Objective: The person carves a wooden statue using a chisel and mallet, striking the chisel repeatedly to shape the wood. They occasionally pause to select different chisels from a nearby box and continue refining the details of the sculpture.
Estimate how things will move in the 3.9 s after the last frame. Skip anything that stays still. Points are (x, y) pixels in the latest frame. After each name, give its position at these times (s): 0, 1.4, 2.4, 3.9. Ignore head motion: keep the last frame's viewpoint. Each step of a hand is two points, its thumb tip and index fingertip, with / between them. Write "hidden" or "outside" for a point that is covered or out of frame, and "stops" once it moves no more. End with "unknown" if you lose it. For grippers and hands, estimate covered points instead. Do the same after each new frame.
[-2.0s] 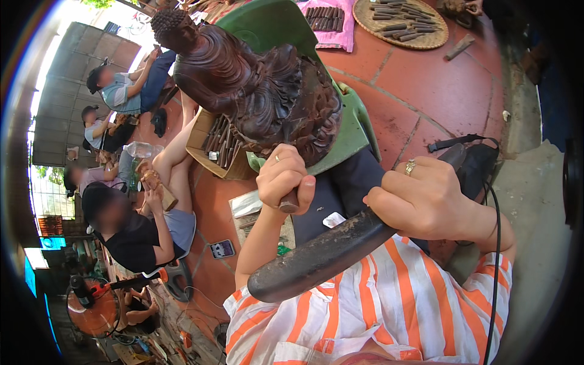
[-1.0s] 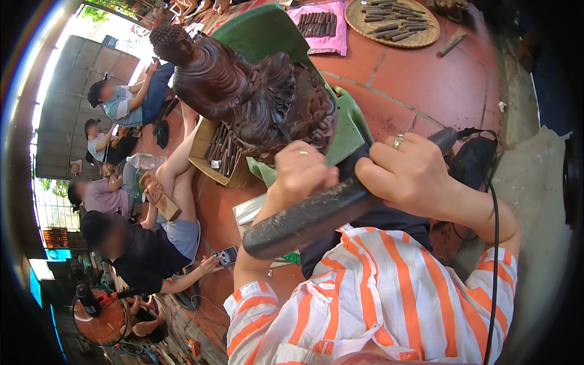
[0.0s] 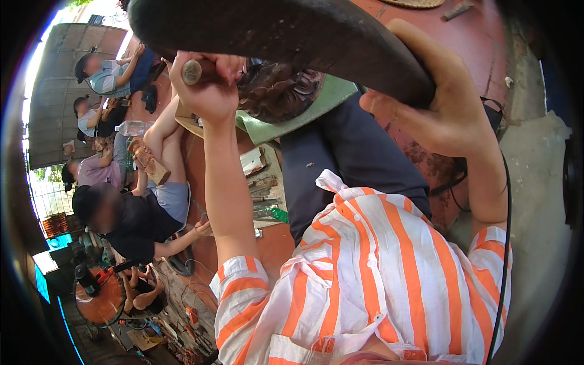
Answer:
dark wooden mallet: (306, 38) (267, 14) (266, 52) (322, 2)
left hand: (168, 57)/(213, 62) (163, 26)/(190, 30) (220, 64)/(240, 62) (163, 26)/(216, 12)
right hand: (374, 99)/(367, 57) (356, 17)/outside (339, 40)/(324, 13) (390, 31)/outside

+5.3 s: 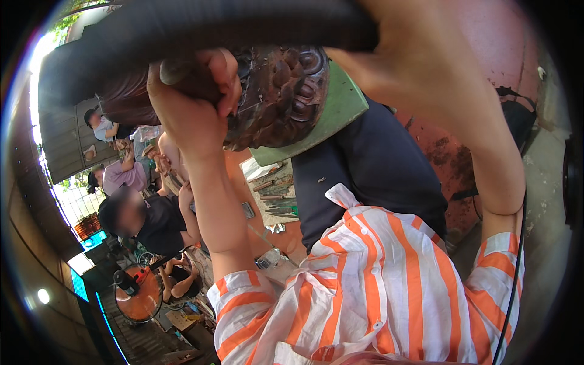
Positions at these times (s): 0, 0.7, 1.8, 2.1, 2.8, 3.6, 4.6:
dark wooden mallet: (237, 23) (244, 17) (261, 26) (246, 17) (489, 26) (449, 62) (359, 153)
wooden-handled carving chisel: (190, 78) (119, 162) (198, 87) (174, 88) (118, 247) (336, 68) (268, 190)
left hand: (171, 52)/(214, 71) (85, 126)/(130, 131) (174, 41)/(216, 55) (150, 55)/(199, 64) (195, 149)/(173, 102) (348, 62)/(347, 79) (276, 177)/(271, 183)
right hand: (345, 44)/outside (388, 32)/outside (364, 37)/outside (378, 37)/outside (418, 66)/(430, 38) (422, 101)/(433, 92) (373, 167)/(373, 152)

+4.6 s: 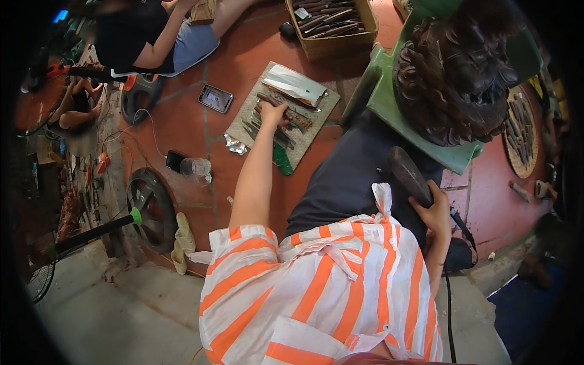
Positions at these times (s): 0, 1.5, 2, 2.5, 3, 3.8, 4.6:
dark wooden mallet: (412, 181) (406, 178) (402, 185) stops
wooden-handled carving chisel: (274, 108) (294, 73) stops
cardboard box of chisels: (332, 23) (330, 8) (326, 16) (327, 23) stops
left hand: (286, 106)/(271, 104) (339, 58)/(340, 46) (317, 41)/(317, 40) (307, 24)/(310, 22) (316, 36)/(315, 30) (304, 32)/(302, 29) (295, 9)/(294, 3)
right hand: (412, 199)/(422, 191) (410, 193)/(417, 176) (408, 201)/(415, 183) (408, 201)/(415, 182) (409, 206)/(417, 192) stops

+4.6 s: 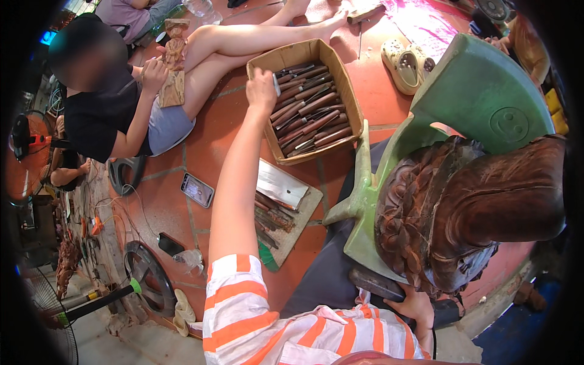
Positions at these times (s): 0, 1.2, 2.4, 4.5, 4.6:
small white packet: (276, 85) (289, 70) stops
left hand: (268, 85)/(267, 77) (296, 127)/(297, 122) (310, 118)/(308, 116) (311, 152)/(305, 152) (312, 150)/(305, 151)

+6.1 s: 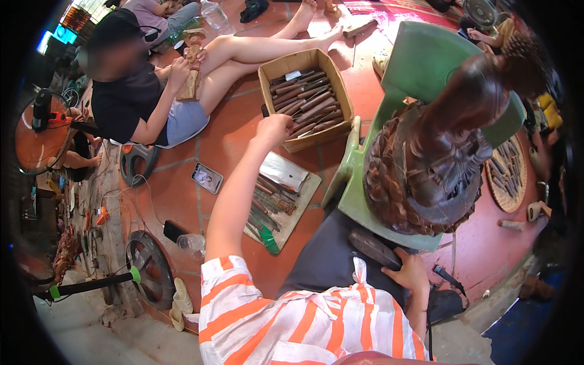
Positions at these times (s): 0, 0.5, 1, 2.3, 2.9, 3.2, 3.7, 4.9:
brown-handled chisel: hidden (312, 84) (336, 61) hidden hidden hidden hidden hidden
left hand: (285, 132)/(289, 128) (323, 85)/(320, 84) (343, 61)/(337, 56) (327, 115)/(326, 108) (259, 127)/(259, 124) (267, 182)/(268, 181) (278, 158)/(279, 159) (294, 150)/(287, 140)
right hand: (384, 270)/(395, 255) (385, 276)/(397, 258) (385, 273)/(396, 249) (383, 268)/(395, 257) (390, 268)/(399, 245) (393, 268)/(403, 244) unknown

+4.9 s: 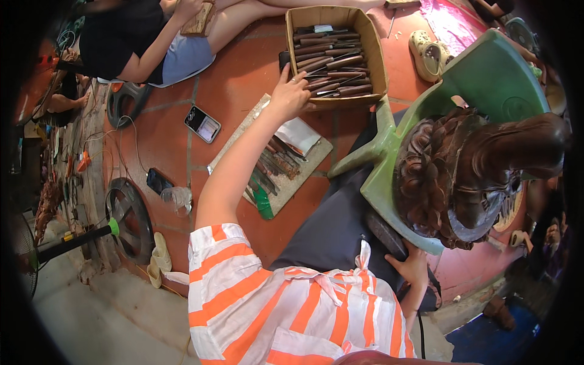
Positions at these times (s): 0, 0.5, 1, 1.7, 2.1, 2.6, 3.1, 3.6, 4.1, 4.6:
dark wooden mallet: (390, 237) (387, 239) (387, 242) (384, 246) stops
cardboard box of chisels: (335, 59) (318, 73) (313, 85) stops
left hand: (311, 109)/(306, 96) (334, 136)/(324, 134) (316, 86)/(312, 90) (283, 68)/(284, 68) (280, 87)/(274, 80) (271, 76)/(267, 71) (264, 65)/(258, 62) (263, 70)/(262, 72) (298, 95)/(290, 88) (293, 87)/(294, 84)
right hand: (388, 258)/(401, 236) (387, 259)/(400, 235) (387, 263)/(401, 239) (385, 265)/(399, 248) (384, 263)/(400, 249) (385, 263)/(400, 246) (384, 264)/(400, 251) stops

